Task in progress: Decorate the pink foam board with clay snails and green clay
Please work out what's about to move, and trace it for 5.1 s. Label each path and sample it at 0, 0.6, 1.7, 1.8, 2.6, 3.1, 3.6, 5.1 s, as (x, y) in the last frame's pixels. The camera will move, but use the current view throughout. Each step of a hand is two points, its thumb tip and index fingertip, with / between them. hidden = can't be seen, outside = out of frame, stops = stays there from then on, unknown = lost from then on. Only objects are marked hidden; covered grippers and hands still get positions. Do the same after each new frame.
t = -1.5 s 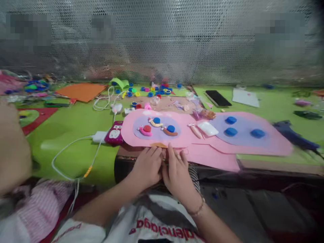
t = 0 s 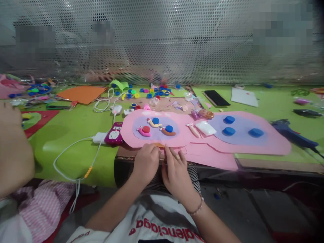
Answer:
left hand: (158, 152)/(158, 156) (158, 152)/(157, 156) (159, 151)/(157, 152) (158, 150)/(156, 154) (159, 152)/(159, 152) (159, 151)/(159, 154) (151, 149)/(152, 151) (137, 167)/(143, 160)
right hand: (166, 165)/(165, 146) (166, 165)/(164, 146) (166, 164)/(163, 146) (165, 164)/(163, 147) (164, 164)/(162, 149) (165, 164)/(161, 150) (164, 164)/(161, 150) (155, 157)/(148, 157)

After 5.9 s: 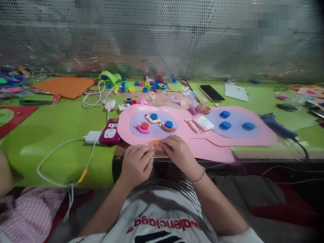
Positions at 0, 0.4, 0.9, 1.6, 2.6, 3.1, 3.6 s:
left hand: (149, 158)/(154, 151) (143, 160)/(148, 149) (157, 154)/(161, 145) (161, 154)/(160, 142) stops
right hand: (163, 144)/(159, 143) (154, 156)/(151, 157) (165, 140)/(163, 143) (169, 151)/(162, 141) (164, 157)/(163, 143) (160, 158)/(157, 144) (161, 157)/(161, 144)

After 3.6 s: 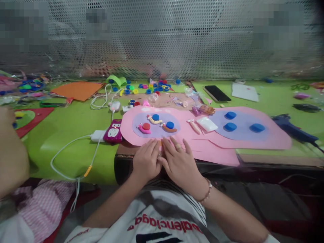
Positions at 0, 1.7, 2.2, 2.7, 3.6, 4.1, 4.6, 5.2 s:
plastic bag of orange-brown clay: (207, 109) (207, 109) (207, 109) (207, 109) (205, 109) (177, 103) (165, 103) (165, 112)
small plastic bag of green clay: hidden (95, 115) (89, 109) (89, 86) (130, 102) stops
left hand: (159, 156)/(160, 142) (92, 111)/(89, 111) (91, 111)/(92, 112) (102, 85)/(101, 95) (126, 99)/(127, 94) (139, 95)/(141, 85) (166, 110)/(162, 111) (164, 113)/(163, 119)
right hand: (161, 157)/(161, 144) (176, 157)/(178, 143) (176, 157)/(179, 143) (181, 154)/(179, 146) (205, 110)/(206, 113) (181, 99)/(176, 96) (171, 108)/(170, 105) (165, 115)/(164, 112)

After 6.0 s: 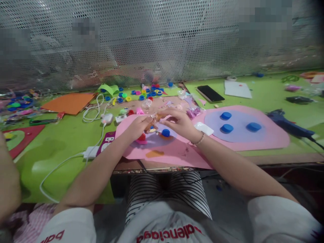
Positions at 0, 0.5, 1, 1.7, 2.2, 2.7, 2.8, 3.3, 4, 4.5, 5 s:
plastic bag of orange-brown clay: (156, 119) (157, 125) (153, 126) (153, 128) (155, 127) (157, 130) (158, 127) (156, 130) (131, 116) (129, 115) (127, 117)
left hand: (154, 116)/(150, 128) (161, 122)/(156, 129) (156, 119)/(152, 126) (155, 117)/(155, 123) (157, 118)/(156, 126) (158, 119)/(155, 129) (156, 118)/(154, 126) (159, 121)/(159, 128) (133, 112)/(133, 109) (127, 116)/(126, 110) (156, 156)/(158, 148)
right hand: (161, 121)/(159, 114) (158, 125)/(156, 127) (167, 115)/(167, 118) (159, 120)/(164, 128) (157, 122)/(165, 129) (160, 125)/(167, 132) (161, 122)/(166, 131) (160, 125)/(167, 131) (166, 111)/(166, 111) (166, 109)/(169, 117) (171, 144)/(164, 145)

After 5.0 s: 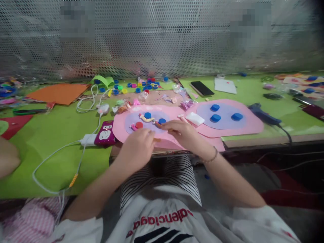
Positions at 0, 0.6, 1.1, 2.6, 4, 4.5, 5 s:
left hand: (154, 140)/(155, 134) (161, 154)/(161, 140) (161, 155)/(158, 139) (161, 154)/(157, 142) stops
right hand: (168, 130)/(161, 130) (163, 140)/(158, 140) (163, 156)/(157, 140) (156, 167)/(155, 140) (171, 129)/(175, 130) (184, 135)/(190, 140) (233, 158)/(224, 151)

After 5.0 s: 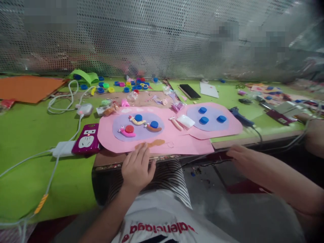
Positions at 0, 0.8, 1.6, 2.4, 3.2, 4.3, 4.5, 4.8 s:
left hand: (152, 160)/(151, 148) (154, 159)/(151, 146) (154, 160)/(151, 147) (163, 160)/(157, 144) (148, 158)/(142, 141) (147, 158)/(144, 143) (148, 157)/(144, 143) (146, 155)/(143, 143)
right hand: (223, 160)/(214, 154) (162, 163)/(158, 146) (165, 157)/(159, 141) (168, 154)/(162, 142) (161, 158)/(157, 142) (152, 158)/(145, 144) (153, 157)/(147, 143) (154, 158)/(148, 144)

